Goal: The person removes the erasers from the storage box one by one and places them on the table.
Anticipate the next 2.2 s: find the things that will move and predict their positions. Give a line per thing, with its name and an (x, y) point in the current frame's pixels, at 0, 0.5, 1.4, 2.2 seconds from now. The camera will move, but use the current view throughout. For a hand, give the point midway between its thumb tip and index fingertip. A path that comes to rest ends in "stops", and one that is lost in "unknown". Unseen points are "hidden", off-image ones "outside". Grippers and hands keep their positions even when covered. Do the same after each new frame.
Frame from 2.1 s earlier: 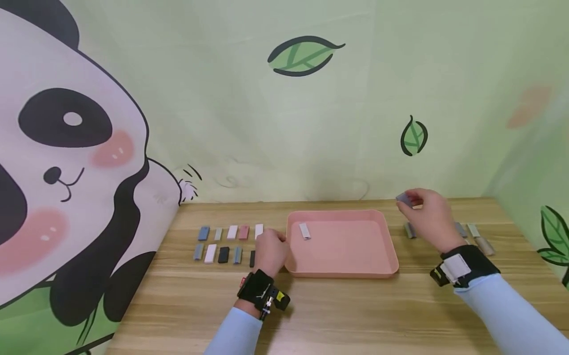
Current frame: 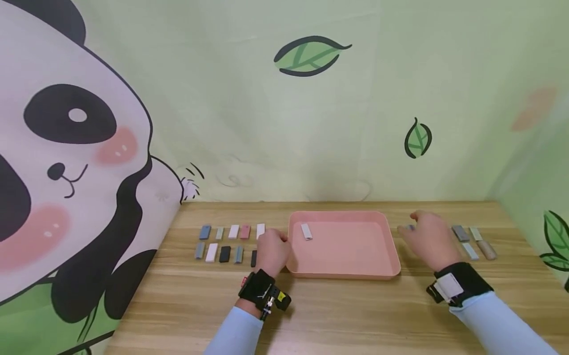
right hand: (392, 219) (329, 209) (298, 227) (305, 228)

